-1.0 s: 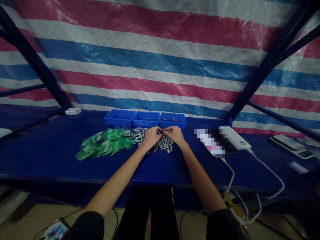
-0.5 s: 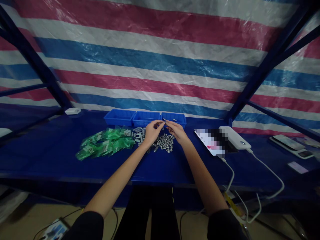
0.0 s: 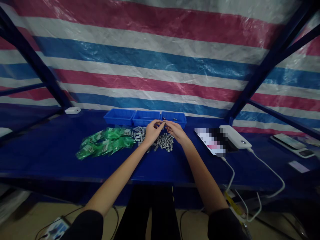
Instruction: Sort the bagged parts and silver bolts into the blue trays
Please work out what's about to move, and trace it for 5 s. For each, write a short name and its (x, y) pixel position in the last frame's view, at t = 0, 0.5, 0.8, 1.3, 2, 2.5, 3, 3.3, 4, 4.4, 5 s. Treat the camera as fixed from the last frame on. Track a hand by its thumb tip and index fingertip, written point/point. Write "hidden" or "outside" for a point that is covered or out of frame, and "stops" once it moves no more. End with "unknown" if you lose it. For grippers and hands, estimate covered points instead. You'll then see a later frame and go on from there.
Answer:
small silver bolt: (165, 121) (171, 117) hidden hidden hidden hidden hidden hidden hidden hidden hidden
small silver bolt: hidden hidden hidden (163, 131) (164, 129) (164, 122) (162, 121) (162, 121) (168, 121) (168, 118) hidden
left hand: (164, 123)/(163, 123) (162, 129)/(163, 126) (160, 129)/(161, 127) (162, 130)/(163, 129) (163, 127)/(164, 127) (164, 123)/(164, 126) (163, 121)/(162, 124) (161, 120)/(162, 124) (161, 121)/(163, 124) (159, 121)/(161, 122) (162, 126)/(164, 126)
right hand: (165, 122)/(163, 121) (170, 120)/(170, 117) (164, 133)/(164, 132) (165, 135)/(163, 133) (164, 133)/(163, 129) (163, 126)/(164, 122) (162, 125)/(162, 122) (162, 124)/(162, 122) (168, 120)/(168, 121) (168, 120)/(168, 117) (186, 138)/(186, 129)

